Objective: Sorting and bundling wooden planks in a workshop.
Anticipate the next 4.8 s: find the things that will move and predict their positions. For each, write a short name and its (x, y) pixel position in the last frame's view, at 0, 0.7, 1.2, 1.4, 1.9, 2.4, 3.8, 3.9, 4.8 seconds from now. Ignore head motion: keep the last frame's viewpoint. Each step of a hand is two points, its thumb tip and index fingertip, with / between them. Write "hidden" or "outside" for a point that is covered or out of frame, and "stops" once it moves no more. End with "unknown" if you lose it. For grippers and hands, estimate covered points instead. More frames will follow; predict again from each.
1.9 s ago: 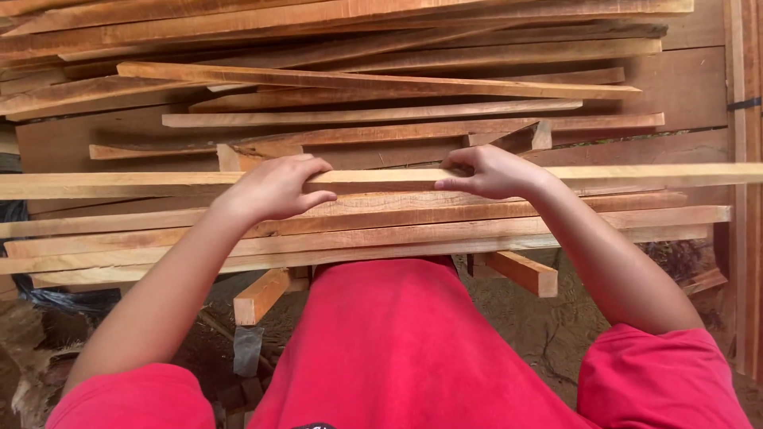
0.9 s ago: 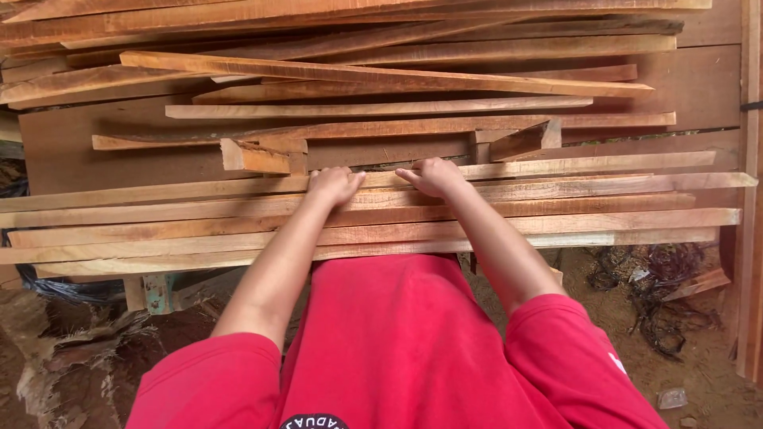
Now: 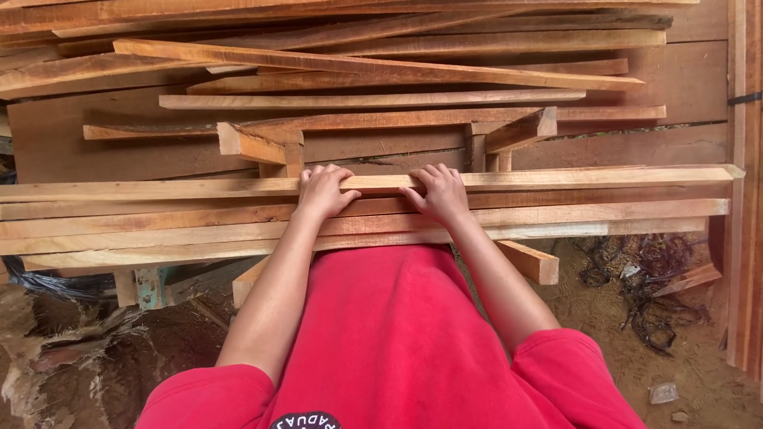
left hand: (355, 195)/(351, 178) (360, 196)/(350, 185) (353, 199)/(342, 186) (356, 197)/(347, 181) (360, 197)/(353, 185) (368, 193)/(356, 185) stops
right hand: (404, 189)/(411, 174) (403, 197)/(408, 179) (403, 197)/(407, 181) (397, 195)/(406, 185) (395, 195)/(397, 181) (387, 202)/(394, 182) (381, 201)/(396, 173) (379, 201)/(395, 176) (380, 200)/(391, 176)

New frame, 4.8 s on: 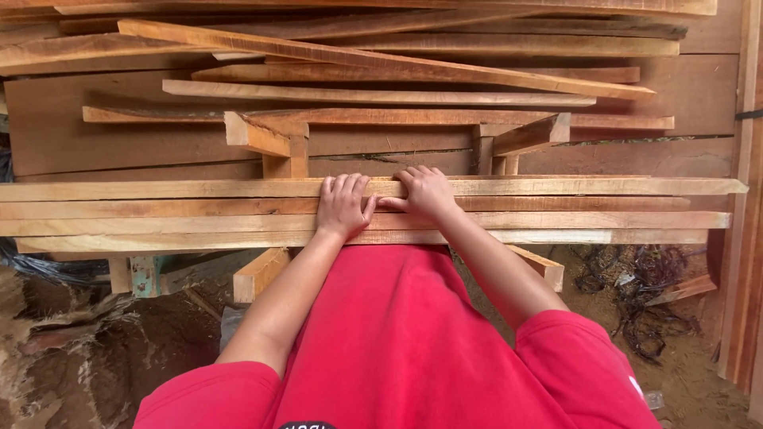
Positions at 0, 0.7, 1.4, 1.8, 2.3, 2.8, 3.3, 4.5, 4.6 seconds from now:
long pale wooden plank: (379, 187) (376, 184) (369, 182) (364, 183) (377, 183) (387, 176) (383, 181) (427, 172) (423, 174)
bundle of long wooden planks: (372, 216) (369, 212) (368, 211) (364, 213) (372, 212) (377, 205) (368, 210) (423, 204) (416, 205)
left hand: (373, 198)/(367, 179) (385, 199)/(362, 176) (370, 244)/(379, 193) (374, 244)/(379, 190) (385, 244)/(374, 193) (471, 213)/(462, 168) (479, 207)/(456, 170) (575, 189)/(566, 173) (569, 189)/(560, 173)
right hand: (385, 201)/(397, 176) (388, 227)/(394, 176) (366, 189)/(384, 179) (370, 191)/(385, 181) (379, 190)/(391, 169) (535, 181)/(549, 155) (572, 217)/(595, 174) (678, 175)/(669, 180) (674, 176)/(667, 181)

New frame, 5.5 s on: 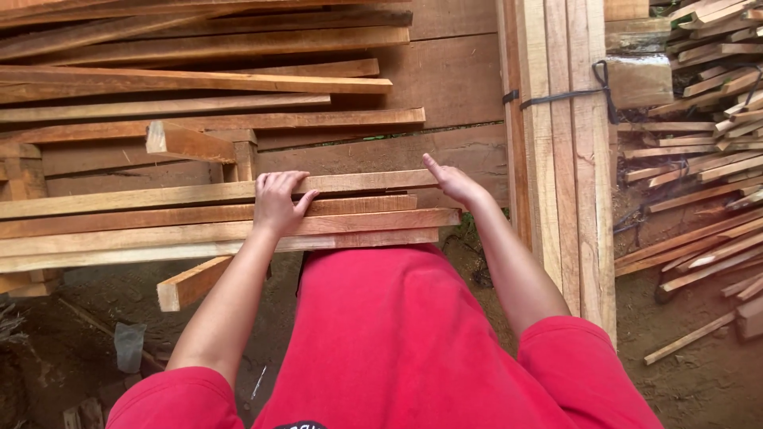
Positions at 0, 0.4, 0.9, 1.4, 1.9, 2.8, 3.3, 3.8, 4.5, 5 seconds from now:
long pale wooden plank: (89, 203) (94, 203) (101, 203) (106, 199) (103, 200) (107, 200) (103, 200) (106, 197) (103, 193) (107, 199)
left hand: (317, 194)/(309, 174) (315, 192)/(308, 172) (331, 191)/(324, 170) (329, 184)/(321, 168) (327, 189)/(318, 171) (340, 204)/(320, 168) (337, 196)/(321, 170) (327, 186)/(311, 170) stops
right hand: (424, 156)/(432, 182) (435, 137)/(427, 158) (438, 164)/(440, 165) (431, 192)/(435, 194) (417, 202)/(427, 199) (425, 194)/(431, 202) (435, 187)/(439, 195) (429, 161)/(430, 170) (450, 198)/(446, 196) (434, 191)/(433, 182)

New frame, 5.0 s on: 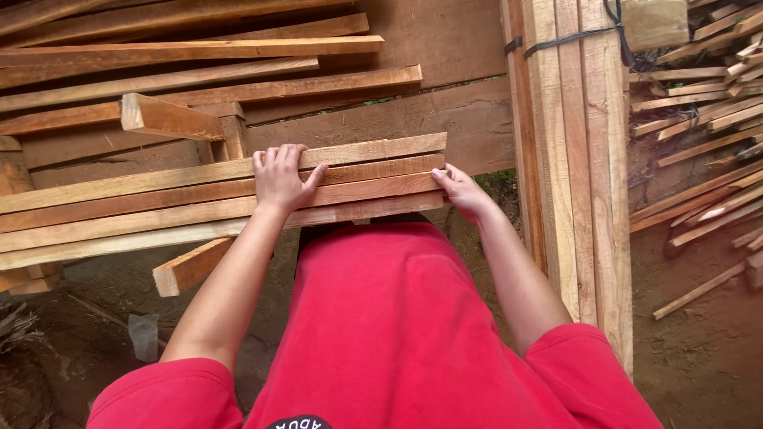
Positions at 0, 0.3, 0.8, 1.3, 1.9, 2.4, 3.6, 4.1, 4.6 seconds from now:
long pale wooden plank: (95, 189) (88, 190) (90, 193) (80, 192) (75, 190) (78, 191) (85, 185) (79, 191) (78, 187)
bundle of long wooden planks: (101, 220) (89, 222) (90, 224) (87, 224) (82, 220) (85, 221) (91, 215) (86, 221) (85, 215)
right hand: (437, 170)/(435, 161) (421, 200)/(426, 180) (445, 156)/(437, 154) (421, 160)/(433, 129) (432, 165)/(437, 157) (431, 164)/(432, 167) (401, 169)/(405, 168) (423, 147)/(434, 148) (424, 148)/(421, 143)

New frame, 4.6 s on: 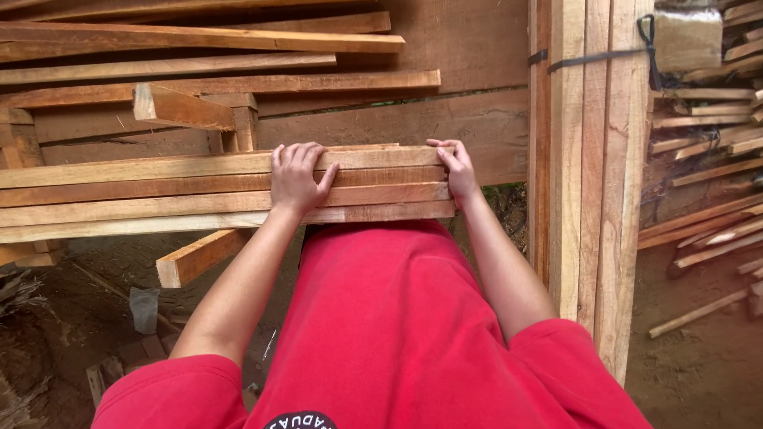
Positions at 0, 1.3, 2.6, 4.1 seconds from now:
long pale wooden plank: (95, 172) (93, 171) (107, 176) (76, 182)
bundle of long wooden planks: (101, 200) (99, 199) (106, 204) (83, 211)
left hand: (336, 165)/(325, 150) (349, 165)/(334, 148) (350, 158)/(336, 148) (206, 168)/(204, 158)
right hand: (439, 149)/(437, 144) (450, 146)/(452, 128) (442, 144)/(448, 131) (324, 195)/(343, 151)

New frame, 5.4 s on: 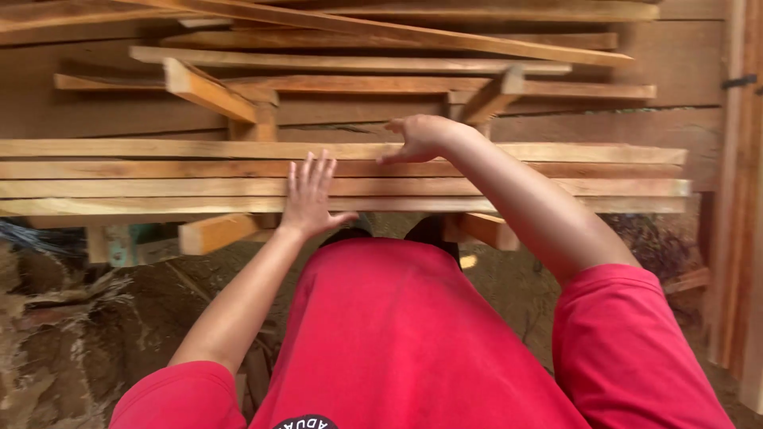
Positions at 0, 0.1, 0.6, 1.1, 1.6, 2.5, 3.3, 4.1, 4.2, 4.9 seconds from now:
long pale wooden plank: (322, 151) (321, 148) (293, 153) (298, 149) (306, 145) (322, 152) (293, 138) (298, 148) (302, 146) (323, 131)
bundle of long wooden planks: (328, 179) (328, 175) (296, 180) (297, 175) (306, 173) (326, 177) (298, 164) (300, 174) (303, 172) (327, 158)
left hand: (356, 218)/(333, 158) (333, 220)/(328, 164) (323, 216)/(333, 168) (321, 188)/(333, 164) (346, 207)/(334, 163) (266, 168)/(291, 184) (265, 171)/(280, 182) (275, 181)/(290, 189) (277, 178)/(290, 186) (251, 173)/(272, 182)
right hand: (379, 164)/(388, 129) (352, 164)/(369, 131) (335, 177)/(357, 151) (319, 142)/(355, 152) (356, 133)/(356, 130) (428, 177)/(421, 184) (301, 159)/(325, 134) (313, 167)/(333, 145) (317, 164)/(334, 143) (423, 168)/(412, 183)

